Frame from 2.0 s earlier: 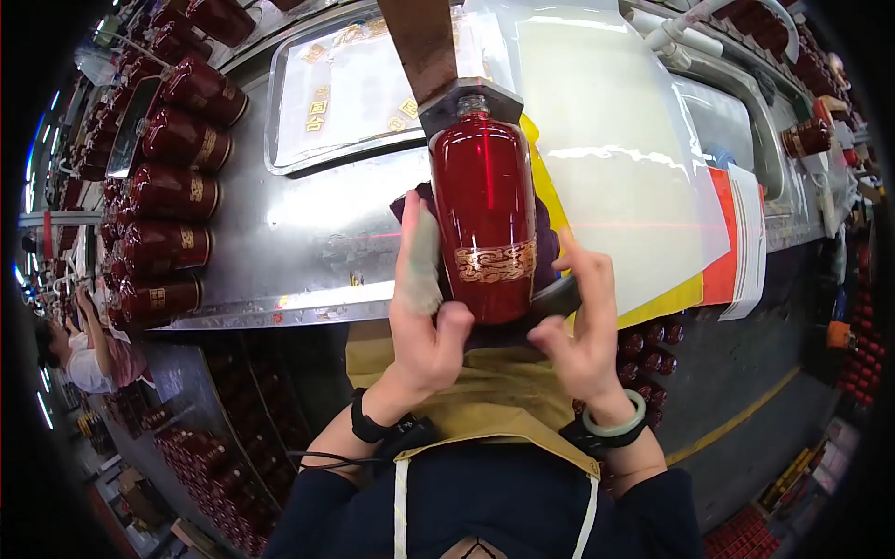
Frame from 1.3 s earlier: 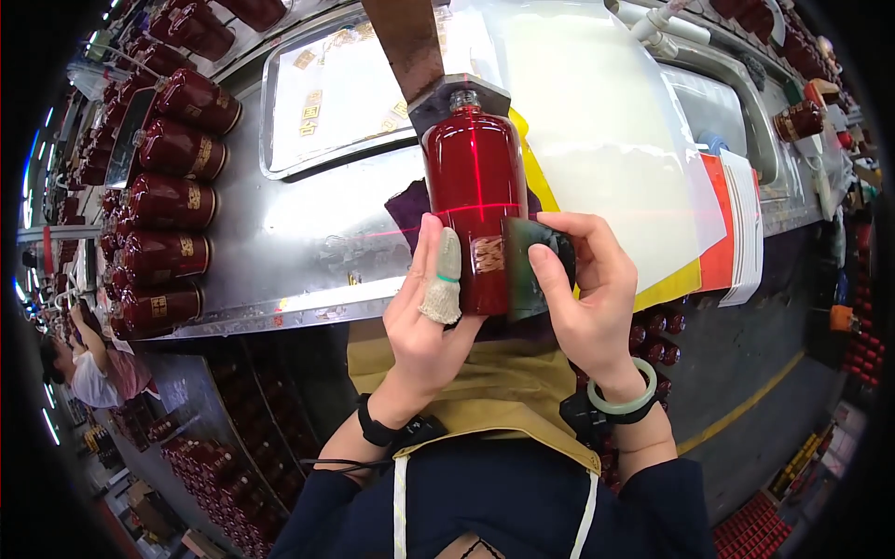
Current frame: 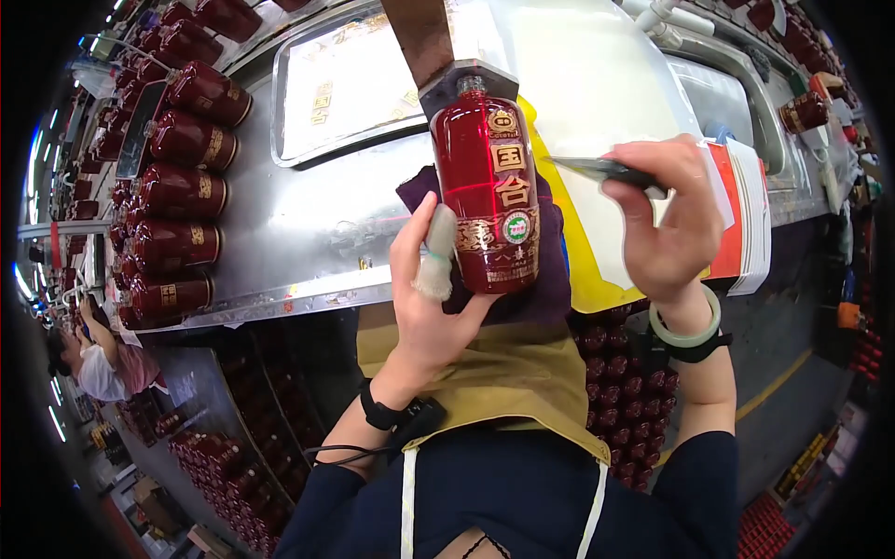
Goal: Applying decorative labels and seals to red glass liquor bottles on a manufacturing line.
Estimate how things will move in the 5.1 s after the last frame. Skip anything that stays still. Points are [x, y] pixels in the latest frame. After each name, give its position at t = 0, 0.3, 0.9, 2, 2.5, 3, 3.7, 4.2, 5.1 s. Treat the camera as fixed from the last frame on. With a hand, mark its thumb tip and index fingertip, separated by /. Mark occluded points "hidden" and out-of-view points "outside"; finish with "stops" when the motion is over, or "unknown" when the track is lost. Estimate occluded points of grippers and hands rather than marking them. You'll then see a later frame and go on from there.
dark green scraper card: [604, 170] [607, 191] [584, 231] [604, 198] [472, 100] [570, 104] [520, 199] [482, 268] [585, 205]
left hand: [490, 276]/[450, 207] [488, 273]/[485, 238] [476, 282]/[466, 255] [523, 270]/[534, 250] [521, 274]/[424, 190] [503, 275]/[513, 233] [502, 271]/[448, 201] [493, 271]/[446, 203] [505, 258]/[515, 210]
right hand: [592, 188]/[609, 166] [601, 199]/[614, 183] [577, 238]/[592, 219] [603, 184]/[609, 151] [492, 107]/[479, 74] [574, 122]/[579, 94] [501, 270]/[476, 258] [524, 276]/[497, 280] [590, 199]/[601, 175]

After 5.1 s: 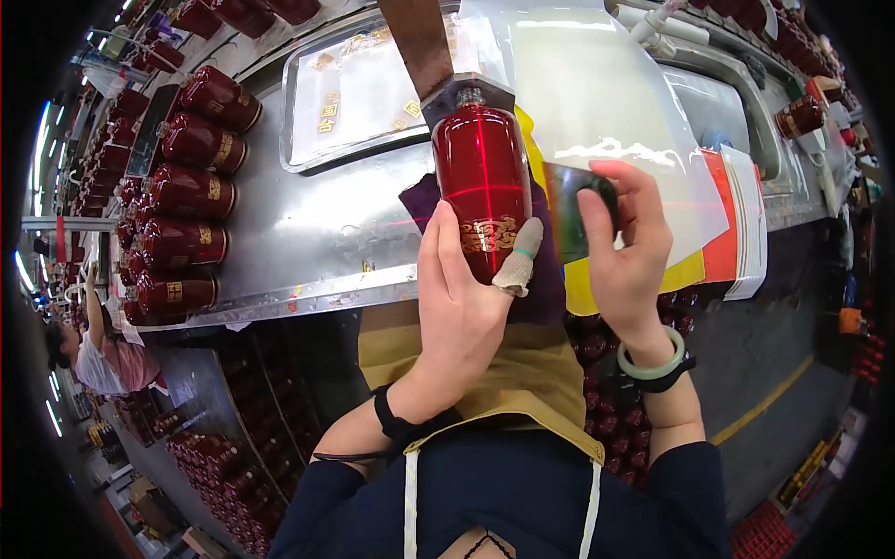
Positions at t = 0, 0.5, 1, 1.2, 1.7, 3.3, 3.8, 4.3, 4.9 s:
dark green scraper card: [578, 210] [573, 214] [551, 229] [566, 208] [520, 262] [516, 71] [507, 300] [677, 248] hidden
left hand: [502, 261]/[511, 214] [481, 276]/[446, 211] [490, 272]/[449, 207] [486, 273]/[448, 210] [486, 276]/[451, 211] [480, 278]/[445, 213] [479, 280]/[450, 229] [505, 285]/[515, 249] [487, 282]/[432, 205]
right hand: [582, 203]/[593, 181] [575, 194]/[584, 179] [558, 205]/[562, 187] [576, 217]/[580, 202] [542, 286]/[525, 271] [522, 79]/[521, 63] [527, 301]/[532, 280] [638, 227]/[665, 251] [745, 170]/[749, 183]

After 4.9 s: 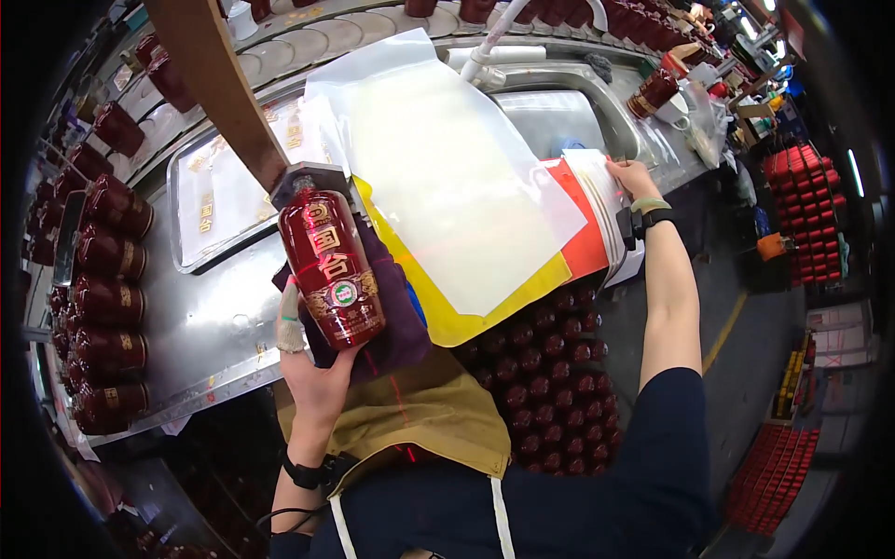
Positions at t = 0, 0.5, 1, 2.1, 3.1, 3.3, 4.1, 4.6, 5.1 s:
dark green scraper card: hidden hidden [447, 325] [437, 320] [432, 320] stops
thin gold decal strip: hidden [605, 149] [394, 327] [377, 335] stops
left hand: [361, 338]/[295, 283] [360, 339]/[302, 287] [371, 334]/[307, 282] [345, 339]/[308, 295] [345, 337]/[306, 294] [345, 338]/[306, 293] [352, 337]/[306, 294] [348, 340]/[302, 295] [358, 343]/[348, 341]
right hand: [604, 162]/[612, 172] [609, 154]/[607, 160] [408, 329]/[413, 326] [401, 326]/[407, 324] [388, 325]/[401, 324] stops

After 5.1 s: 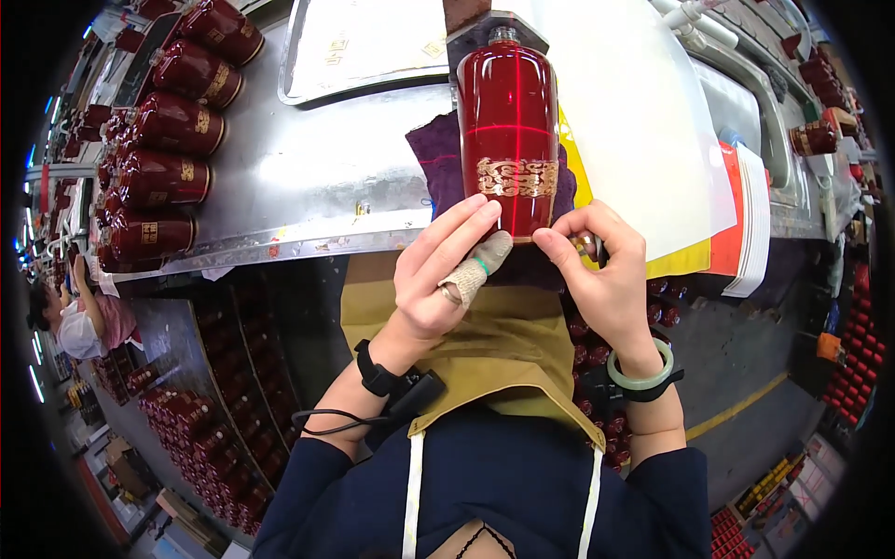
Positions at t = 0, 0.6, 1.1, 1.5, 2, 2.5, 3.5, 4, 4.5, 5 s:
dark green scraper card: [590, 247] [608, 252] [603, 245] [608, 249] [617, 251] [612, 246] stops
thin gold decal strip: [522, 239] [525, 241] [539, 237] [525, 239] [537, 240] [528, 240] [528, 238] [545, 235] [524, 240] [544, 237]
left hand: [495, 243]/[488, 237] [485, 237]/[481, 231] [497, 248]/[498, 239] [480, 230]/[477, 221] [498, 241]/[492, 230] [485, 234]/[482, 232] [487, 231]/[481, 229] [507, 243]/[508, 238] [484, 232]/[479, 224] [506, 238]/[504, 236]
right hand: [540, 234]/[560, 240] [557, 246]/[570, 246] [558, 232]/[567, 239] [559, 238]/[572, 242] [563, 238]/[574, 242] [561, 236]/[579, 240] [560, 238]/[574, 239] [564, 231]/[578, 233] [557, 239]/[571, 239] [558, 232]/[571, 232]

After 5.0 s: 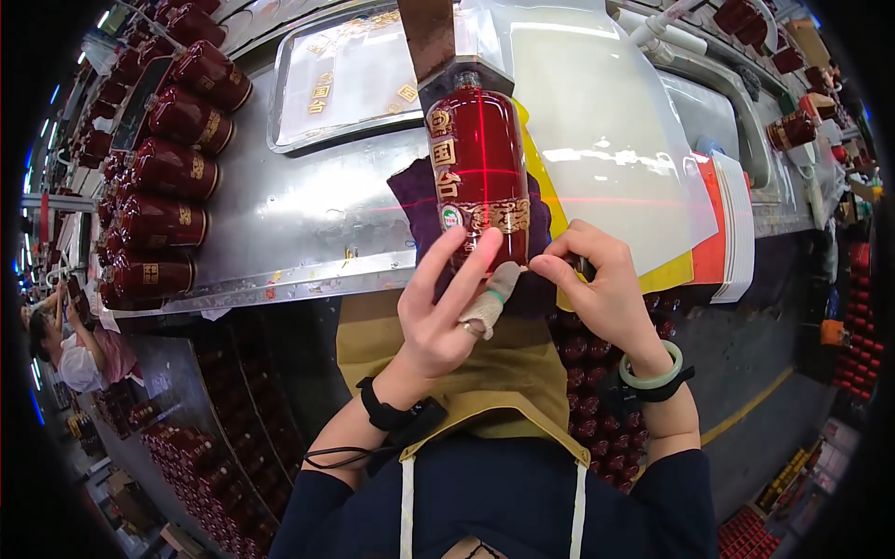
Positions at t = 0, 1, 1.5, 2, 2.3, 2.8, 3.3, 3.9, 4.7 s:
dark green scraper card: [583, 268] [577, 267] [581, 273] [573, 271] [580, 273] [576, 269] [574, 271] [574, 272] [555, 270]
thin gold decal strip: [522, 268] [511, 270] [504, 272] [507, 271] [500, 272] [511, 269] [498, 272] [504, 271] [487, 274]
left hand: [486, 273]/[483, 271] [487, 270]/[484, 254] [467, 275]/[470, 262] [485, 265]/[472, 275] [465, 269]/[460, 266] [487, 273]/[482, 271] [470, 273]/[466, 265] [481, 279]/[469, 270] [470, 268]/[467, 253]
right hand: [534, 263]/[548, 262] [527, 262]/[538, 259] [526, 269]/[540, 265] [520, 268]/[535, 263] [523, 268]/[537, 265] [522, 263]/[537, 262] [519, 267]/[535, 262] [517, 268]/[532, 263] [506, 261]/[525, 270]

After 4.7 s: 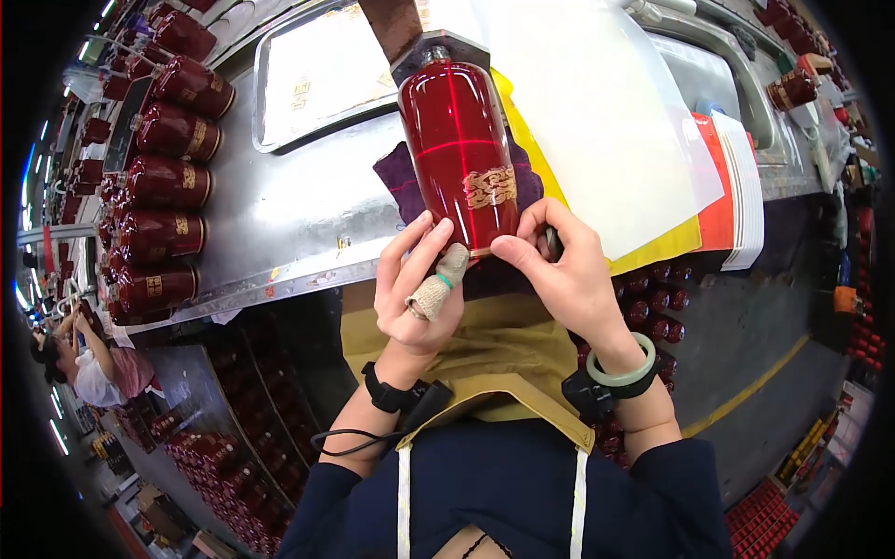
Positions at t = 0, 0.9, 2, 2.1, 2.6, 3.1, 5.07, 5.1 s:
red glass liquor bottle: [456, 152] [454, 152] [454, 148] [455, 149] [451, 149] [449, 148] [491, 165] [491, 165]
dark green scraper card: [551, 243] [559, 262] [521, 260] [521, 261] [516, 264] [517, 265] [576, 241] [575, 241]
thin gold decal strip: [480, 253] [476, 251] [483, 245] [481, 244] [481, 245] [482, 246] [500, 262] [500, 262]
left hand: [463, 248]/[456, 232] [486, 256]/[494, 232] [462, 240]/[464, 195] [462, 239]/[452, 194] [462, 242]/[487, 203] [461, 236]/[473, 195] [300, 83]/[295, 78] [299, 88]/[293, 84]
right hand: [498, 238]/[520, 245] [557, 237]/[549, 226] [520, 233]/[527, 233] [523, 233]/[531, 231] [519, 234]/[526, 234] [521, 233]/[528, 233] [587, 212]/[584, 215] [587, 212]/[584, 216]

